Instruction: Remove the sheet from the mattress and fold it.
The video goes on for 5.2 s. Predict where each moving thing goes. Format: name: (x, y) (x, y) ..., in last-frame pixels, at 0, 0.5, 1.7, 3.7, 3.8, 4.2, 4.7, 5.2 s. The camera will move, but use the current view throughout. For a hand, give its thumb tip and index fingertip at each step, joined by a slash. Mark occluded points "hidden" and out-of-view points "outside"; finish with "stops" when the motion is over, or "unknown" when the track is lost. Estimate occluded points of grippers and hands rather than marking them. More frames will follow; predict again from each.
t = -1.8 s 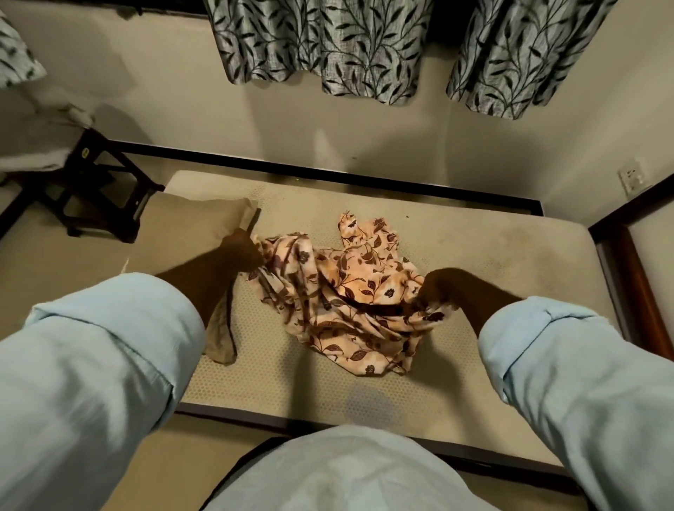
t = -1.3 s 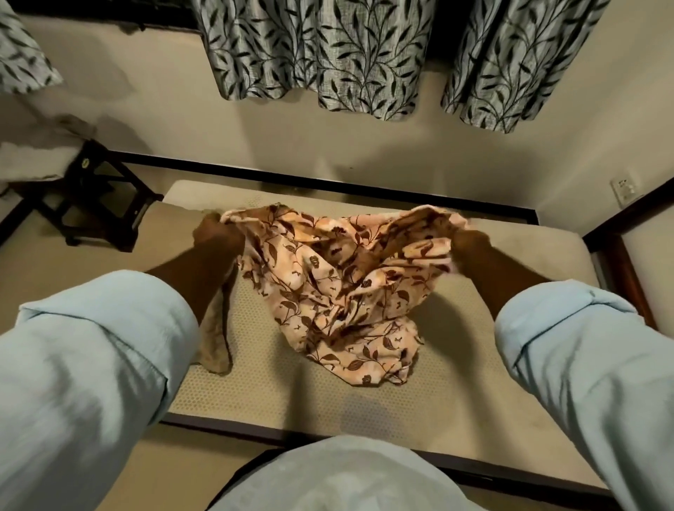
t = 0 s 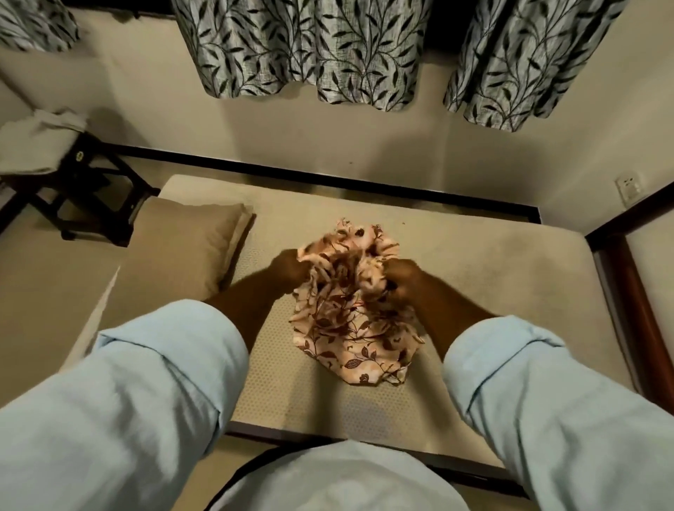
peach floral bed sheet: (353, 306) (348, 313) (339, 316) (344, 295) (344, 295) (350, 301) (359, 302) (363, 300)
left hand: (312, 257)/(309, 267) (328, 270)/(329, 278) (273, 354)/(292, 360) (260, 229)/(252, 224) (265, 231)/(259, 223) (301, 260)/(305, 270) (321, 266)/(313, 267) (328, 262)/(327, 262)
right hand: (379, 271)/(372, 275) (350, 256)/(343, 251) (344, 328)/(342, 311) (403, 269)/(421, 267) (408, 259)/(416, 262) (409, 291)/(407, 289) (414, 282)/(418, 303) (416, 294)/(422, 293)

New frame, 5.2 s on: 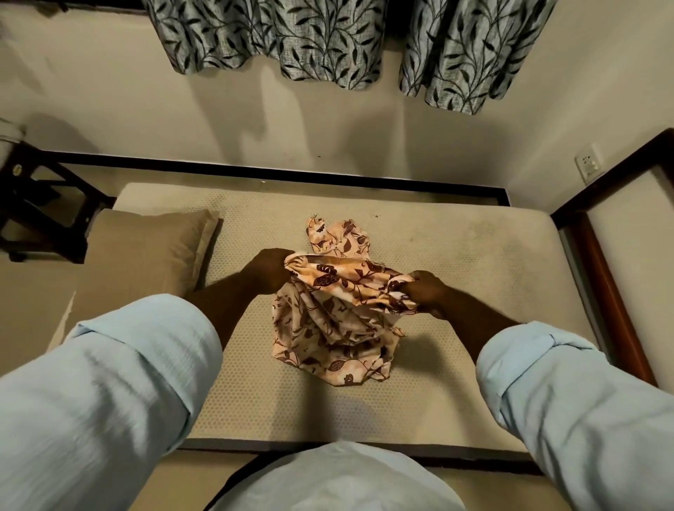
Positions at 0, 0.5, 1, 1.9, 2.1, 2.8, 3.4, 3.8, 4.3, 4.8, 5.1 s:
peach floral bed sheet: (337, 306) (335, 304) (333, 303) (339, 304) (343, 302) (393, 30) outside (404, 159) (359, 320) (405, 35) outside
left hand: (297, 270)/(297, 270) (293, 246)/(306, 251) (310, 247)/(315, 261) (306, 253)/(307, 263) (313, 256)/(319, 268) outside outside (279, 80)/(304, 82) (279, 370)/(271, 374) outside outside
right hand: (390, 293)/(397, 291) (406, 323)/(406, 314) (317, 314)/(339, 262) (370, 316)/(384, 302) (376, 287)/(380, 293) outside outside (476, 54)/(451, 69) (375, 432)/(384, 386) outside unknown

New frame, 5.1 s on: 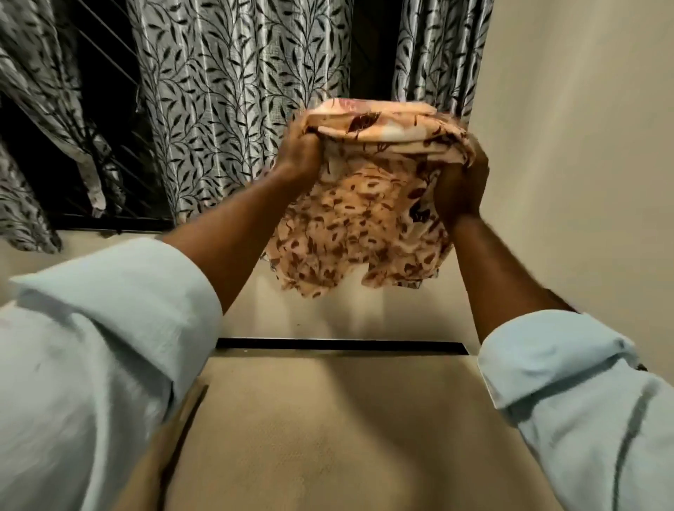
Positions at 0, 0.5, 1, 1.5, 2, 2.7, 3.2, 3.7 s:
peach floral bed sheet: (366, 200) (347, 373) outside outside (341, 343) (329, 345) (334, 493) outside
left hand: (319, 136)/(329, 129) (253, 446)/(260, 459) outside (262, 485)/(267, 477) (282, 219)/(303, 224) (295, 330)/(309, 332) outside outside
right hand: (454, 147)/(442, 133) (352, 485)/(349, 483) outside outside (384, 232)/(367, 234) (406, 340)/(393, 340) outside outside

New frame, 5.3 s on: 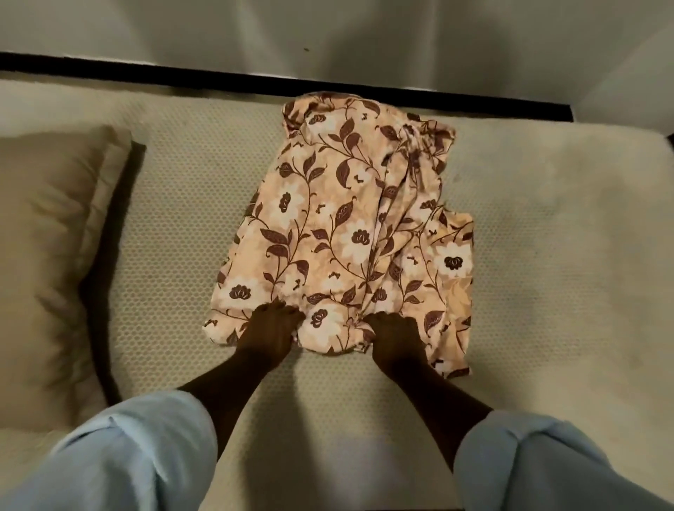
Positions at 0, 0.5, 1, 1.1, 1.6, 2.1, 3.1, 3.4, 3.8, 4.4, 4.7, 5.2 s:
peach floral bed sheet: (353, 232) (351, 249) (348, 270) (352, 260) (346, 256) (346, 258) (313, 249) (280, 240) (282, 250) (262, 246) (277, 255) (278, 256)

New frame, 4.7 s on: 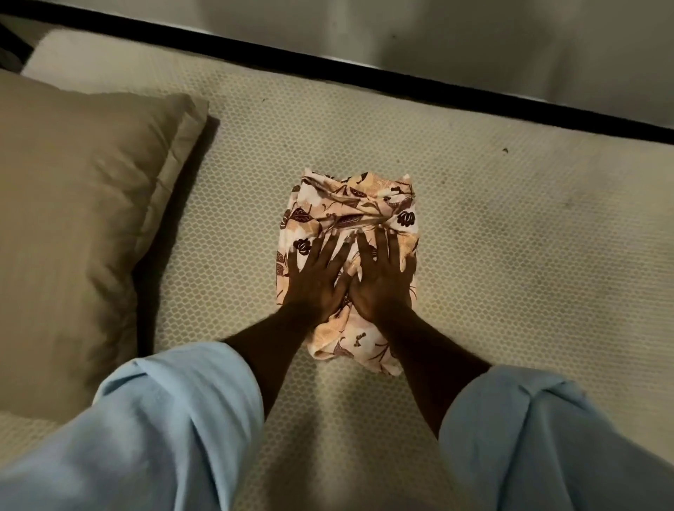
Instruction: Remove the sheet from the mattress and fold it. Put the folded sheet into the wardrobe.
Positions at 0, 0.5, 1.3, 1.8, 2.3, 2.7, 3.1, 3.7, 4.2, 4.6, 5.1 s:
peach floral bed sheet: (350, 266) (352, 267) (300, 297) hidden hidden hidden hidden hidden hidden hidden hidden
left hand: (347, 270)/(346, 241) (348, 268)/(280, 239) (282, 303)/(235, 249) unknown
right hand: (354, 271)/(364, 237) (384, 246)/(423, 241) (301, 299)/(326, 234) unknown

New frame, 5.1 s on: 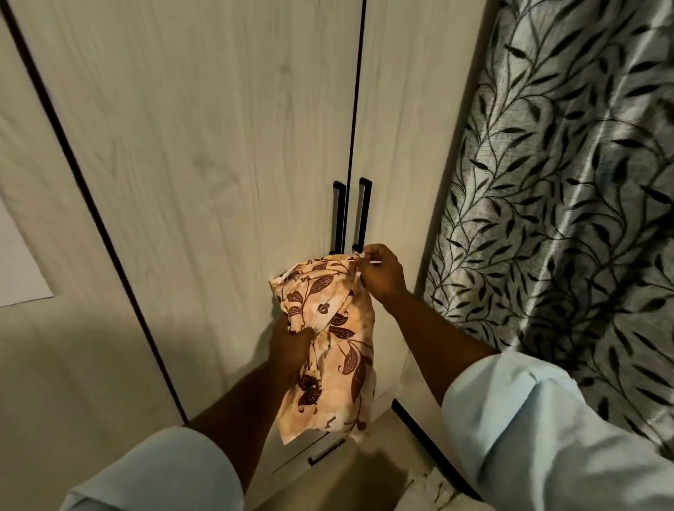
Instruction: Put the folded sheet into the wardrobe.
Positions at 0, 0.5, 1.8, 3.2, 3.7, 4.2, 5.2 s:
peach floral bed sheet: (326, 342) (331, 339) (362, 370) (432, 344) (374, 349) (292, 358) (282, 448)
light wood wardrobe door with black handle: (403, 184) (400, 193) (457, 220) (548, 225) (543, 218) stops
light wood wardrobe door with black handle: (226, 195) (226, 195) (226, 195) (226, 195) (226, 195) (226, 195) (267, 243)
left hand: (318, 329)/(304, 310) (326, 323)/(312, 309) (343, 346)/(337, 328) (425, 321)/(409, 308) (361, 329)/(353, 313) (272, 339)/(260, 326) (249, 432)/(236, 411)
right hand: (360, 261)/(363, 255) (355, 238)/(357, 247) (447, 275)/(447, 269) (543, 284)/(565, 280) (431, 292)/(435, 291) (348, 259)/(348, 258) (353, 289)/(360, 285)

